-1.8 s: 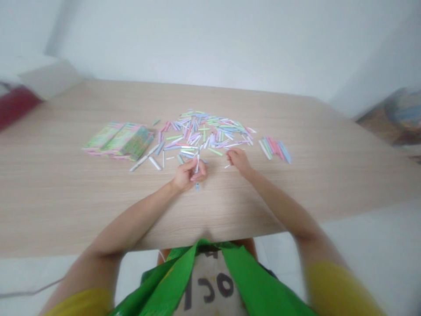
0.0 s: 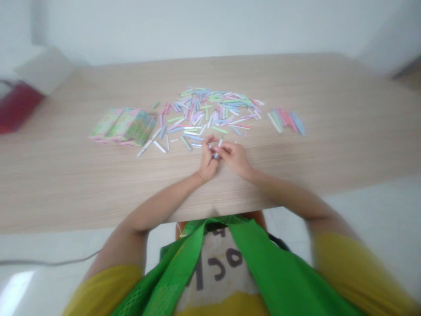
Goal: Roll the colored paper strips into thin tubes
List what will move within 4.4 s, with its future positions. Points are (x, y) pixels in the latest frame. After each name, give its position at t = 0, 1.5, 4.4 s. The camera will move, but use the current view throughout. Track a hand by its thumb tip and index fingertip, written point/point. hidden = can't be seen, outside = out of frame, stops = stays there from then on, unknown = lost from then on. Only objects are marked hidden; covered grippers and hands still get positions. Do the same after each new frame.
light blue tube: (216, 155) (223, 160) (193, 128)
thin white rod: (220, 145) (245, 133) (250, 158)
left hand: (222, 157)/(215, 141) (205, 127)/(221, 129) (198, 136)/(194, 129)
right hand: (215, 148)/(217, 157) (234, 128)/(245, 142) (254, 149)/(252, 152)

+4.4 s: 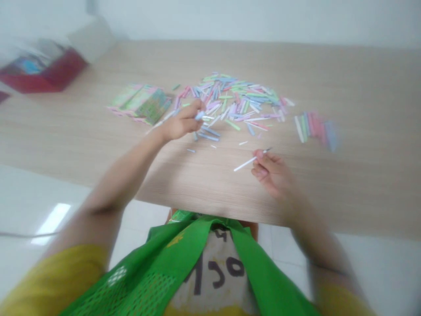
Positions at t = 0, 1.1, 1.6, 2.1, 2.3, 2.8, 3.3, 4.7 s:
light blue tube: (199, 115) hidden hidden (195, 176) (176, 154) (193, 153) (213, 147) (207, 134)
thin white rod: (250, 162) (261, 161) (259, 164) (260, 166) (259, 166) (237, 161) (231, 153) (233, 142)
right hand: (257, 153)/(255, 156) (263, 157)/(272, 158) (266, 159)/(272, 159) (268, 157)/(272, 162) (265, 157)/(268, 160) (241, 157)/(244, 161) (235, 144)/(238, 155) (230, 133)/(237, 141)

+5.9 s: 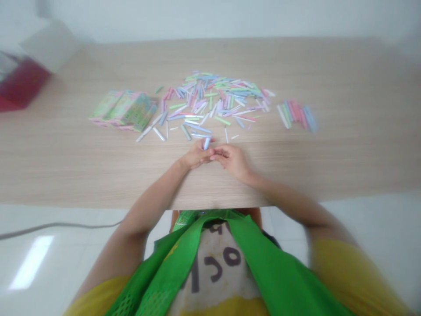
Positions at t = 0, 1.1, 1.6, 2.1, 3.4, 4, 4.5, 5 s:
light blue tube: (207, 143) (203, 144) (208, 144) (212, 154) (219, 155) (211, 151) (208, 148) (205, 150)
small pale blue piece: hidden (215, 145) (220, 147) (226, 150) hidden (223, 155) (217, 149) (217, 150)
left hand: (216, 152)/(217, 143) (216, 145)/(215, 150) (218, 147)/(223, 143) (225, 155)/(226, 153) (226, 158)/(224, 162) (222, 158)/(229, 145) (221, 149)/(224, 150) (218, 146)/(217, 146)
right hand: (210, 158)/(211, 156) (223, 149)/(224, 150) (225, 144)/(226, 151) (229, 142)/(226, 148) (225, 147)/(224, 152) (223, 146)/(222, 153) (230, 146)/(228, 153) (223, 149)/(226, 156)

